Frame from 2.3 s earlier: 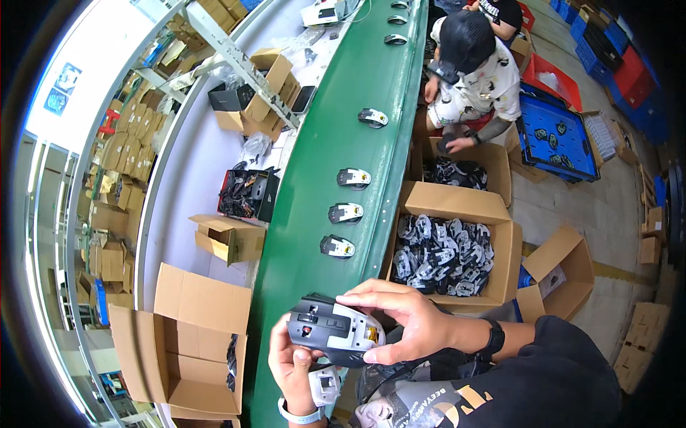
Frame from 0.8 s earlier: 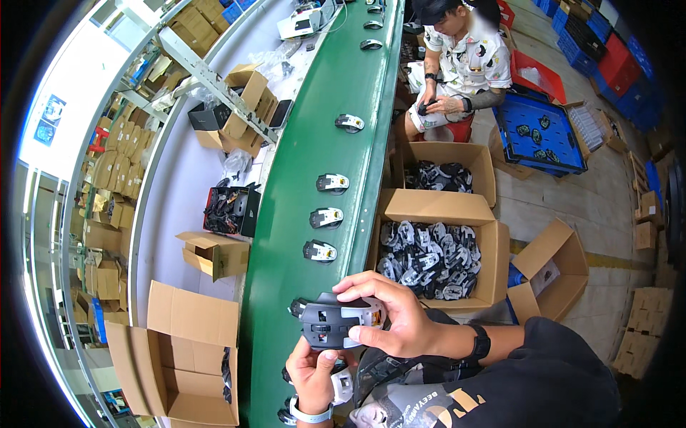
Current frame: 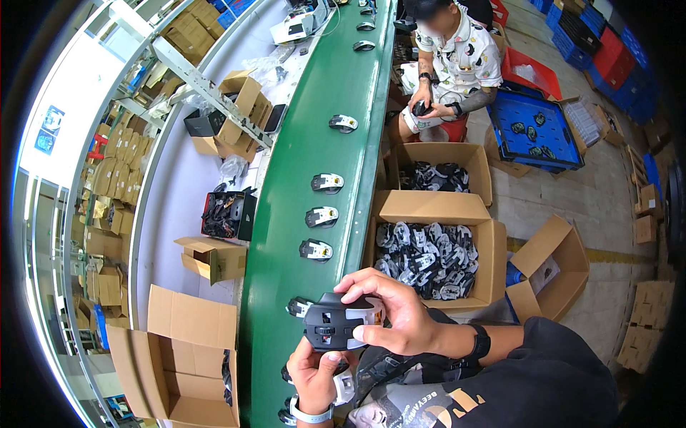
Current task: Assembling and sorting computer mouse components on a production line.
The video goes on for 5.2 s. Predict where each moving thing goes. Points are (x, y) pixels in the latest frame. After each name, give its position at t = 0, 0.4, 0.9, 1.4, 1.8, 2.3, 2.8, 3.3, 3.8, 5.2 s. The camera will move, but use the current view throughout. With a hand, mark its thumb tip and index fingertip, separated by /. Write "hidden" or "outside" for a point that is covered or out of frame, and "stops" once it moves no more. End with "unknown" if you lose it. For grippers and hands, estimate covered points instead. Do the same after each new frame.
assembled black and white mouse: (343, 324) (330, 325) (307, 292) (420, 201) (421, 197) (414, 187) (424, 178) (416, 198) (399, 209) (242, 259)
black and white mouse top shell: (343, 386) (340, 387) (319, 370) (319, 365) (319, 362) (321, 357) (328, 357) (329, 362) hidden hidden
left hand: (335, 349)/(335, 335) (329, 344)/(330, 333) (309, 326)/(307, 303) (302, 347)/(312, 339) (311, 336)/(320, 332) (315, 332)/(322, 327) (320, 332)/(327, 328) (324, 334)/(331, 329) (309, 344)/(317, 340) (306, 351)/(316, 351)
right hand: (361, 332)/(349, 303) (342, 327)/(335, 297) (325, 294)/(311, 281) (428, 200)/(409, 197) (428, 199)/(407, 194) (398, 209)/(409, 188) (425, 192)/(427, 174) (418, 205)/(414, 195) (405, 225)/(404, 202) (228, 252)/(231, 253)

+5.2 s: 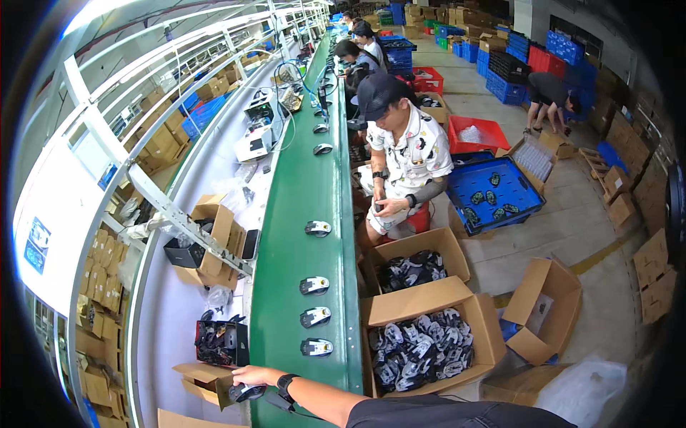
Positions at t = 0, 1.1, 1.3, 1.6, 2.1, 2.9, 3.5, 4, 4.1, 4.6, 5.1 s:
assembled black and white mouse: (247, 392) (331, 381) (309, 366) (309, 353) stops
right hand: (231, 385)/(232, 385) (337, 383)/(333, 374) (328, 368)/(330, 354) outside outside outside outside outside outside outside (508, 403)/(507, 399)

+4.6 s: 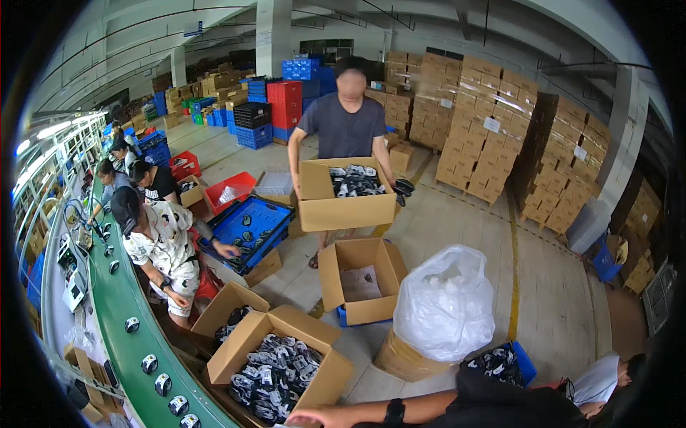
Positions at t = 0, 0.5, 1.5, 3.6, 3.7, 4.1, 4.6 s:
cardboard box full of mouse shells: (346, 194) (346, 194) (272, 320) (273, 360) stops
left hand: outside outside (296, 386)/(298, 398) outside outside outside outside
right hand: outside/(291, 424) (368, 361)/(368, 359) (333, 302)/(330, 292) outside outside outside outside

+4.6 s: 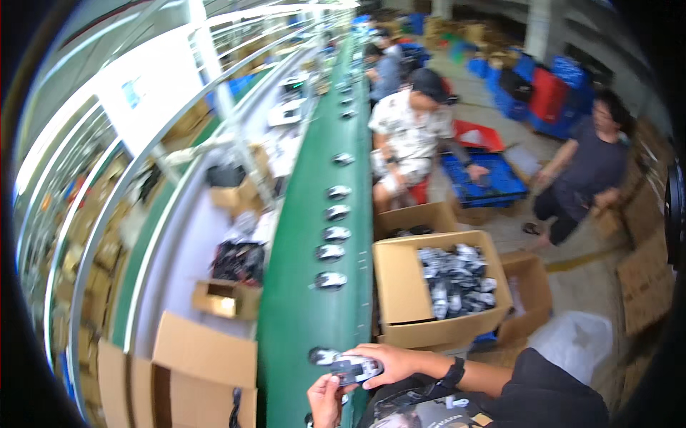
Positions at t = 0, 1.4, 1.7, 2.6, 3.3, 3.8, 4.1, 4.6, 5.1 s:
black and white mouse top shell: (355, 370) (284, 387) (278, 379) (284, 387) (279, 381) hidden hidden hidden (332, 384)
small open cardboard box: (225, 300) (209, 340) (204, 338) (196, 342) (196, 342) (196, 342) hidden hidden hidden
small black plastic button piece: hidden (226, 297) (226, 297) (226, 297) (215, 302) hidden hidden hidden (316, 351)
left hand: (331, 379)/(339, 377) (265, 397)/(271, 390) (257, 385)/(265, 385) (262, 391)/(269, 387) (256, 383)/(263, 380) (255, 340)/(265, 340) (291, 346)/(299, 354) (321, 367)/(324, 370) (304, 368)/(310, 372)
right hand: (366, 385)/(346, 355) (227, 339)/(225, 334) (224, 342)/(225, 334) (233, 318)/(225, 310) (220, 308)/(219, 308) (263, 320)/(263, 325) (307, 344)/(306, 341) (327, 364)/(321, 355) (318, 364)/(313, 360)

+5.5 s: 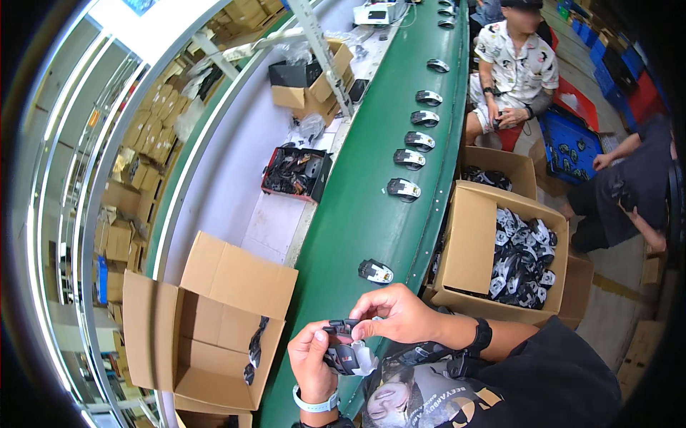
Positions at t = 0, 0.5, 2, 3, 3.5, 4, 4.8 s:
black and white mouse top shell: (349, 356) (340, 341) outside outside (304, 426) outside outside
small black plastic button piece: (342, 325) (326, 304) outside outside (274, 407) outside hidden
left hand: (318, 329)/(337, 326) (310, 314)/(323, 309) outside outside (272, 417)/(282, 413) outside outside
right hand: (354, 333)/(350, 326) (339, 305)/(333, 297) outside outside (294, 407)/(276, 399) outside outside

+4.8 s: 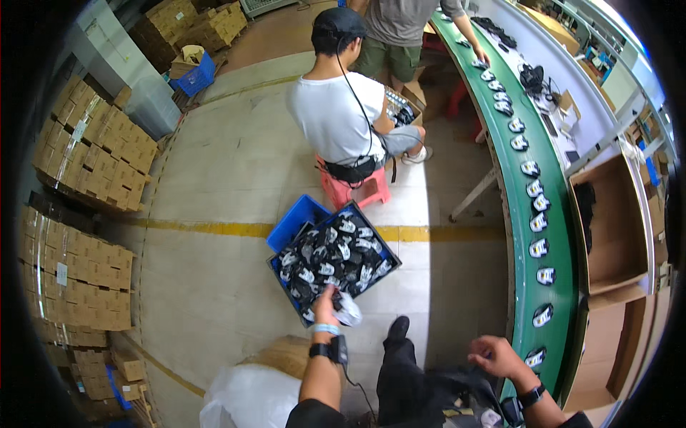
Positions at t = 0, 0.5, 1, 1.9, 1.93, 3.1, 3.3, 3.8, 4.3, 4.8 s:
black and white mouse top shell: (346, 308) (348, 301) hidden hidden hidden outside outside outside hidden hidden
left hand: (330, 285)/(335, 286) (351, 278)/(357, 283) (448, 316)/(451, 301) (527, 409)/(528, 400) (528, 411)/(530, 402) outside outside outside unknown
right hand: (474, 357)/(477, 349) (500, 392)/(506, 388) (493, 387)/(497, 384) outside outside outside outside outside unknown

